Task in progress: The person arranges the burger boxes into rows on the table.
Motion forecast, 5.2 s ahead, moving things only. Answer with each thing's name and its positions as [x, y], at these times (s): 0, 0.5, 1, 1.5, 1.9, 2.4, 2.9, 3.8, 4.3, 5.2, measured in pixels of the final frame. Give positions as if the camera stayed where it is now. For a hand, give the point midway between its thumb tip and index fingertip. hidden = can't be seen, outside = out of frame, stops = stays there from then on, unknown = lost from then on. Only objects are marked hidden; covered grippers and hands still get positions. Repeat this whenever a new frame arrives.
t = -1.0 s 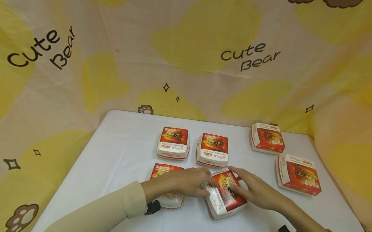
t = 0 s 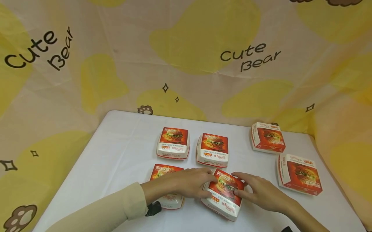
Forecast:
red and white burger box: [300, 174] [300, 174] [300, 174] [300, 174] [300, 174] [300, 174] [300, 174] [289, 177] [276, 179] [266, 184]
left hand: [214, 190] [214, 189] [212, 189] [212, 189] [215, 182] [230, 179] [246, 176] [255, 185] [256, 187] [261, 195]
right hand: [230, 183] [229, 183] [227, 184] [227, 183] [236, 174] [280, 150] [302, 154] [287, 160] [273, 162] [262, 165]

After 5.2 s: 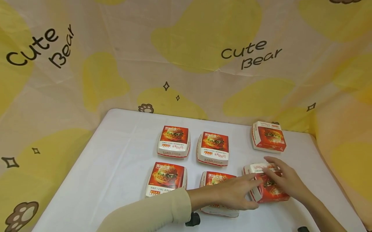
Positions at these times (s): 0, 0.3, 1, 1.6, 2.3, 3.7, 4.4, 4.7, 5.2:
red and white burger box: [266, 183] [265, 185] [264, 187] [265, 189] [265, 187] [264, 186] [265, 187] [266, 188] [266, 192]
left hand: [261, 194] [262, 191] [261, 197] [260, 198] [261, 201] [260, 198] [261, 199] stops
right hand: [262, 164] [259, 166] [263, 167] [265, 173] [271, 173] [267, 171] [270, 174] [269, 175] [269, 180]

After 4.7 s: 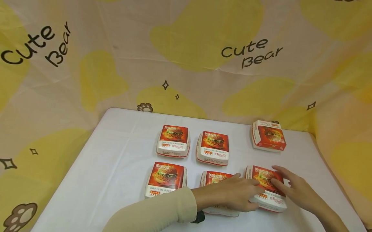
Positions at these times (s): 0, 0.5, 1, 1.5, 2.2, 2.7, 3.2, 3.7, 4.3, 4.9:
red and white burger box: [266, 188] [267, 192] [268, 196] stops
left hand: [261, 200] [261, 201] [261, 202] [261, 204] [261, 201] [257, 175] [250, 151] [254, 147] stops
right hand: [269, 175] [269, 179] [269, 183] [270, 185] [270, 182] [291, 150] [286, 136] [281, 134] [277, 136] [274, 139]

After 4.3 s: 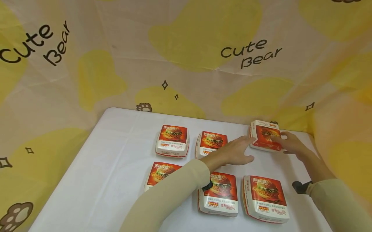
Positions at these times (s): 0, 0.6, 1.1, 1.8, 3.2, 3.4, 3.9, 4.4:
red and white burger box: [266, 136] [265, 140] [263, 146] [259, 153] stops
left hand: [253, 148] [251, 147] [252, 147] [254, 152] [256, 159] [257, 161] [258, 162] [256, 160]
right hand: [276, 136] [273, 139] [270, 143] [265, 148] [265, 148] [264, 149] stops

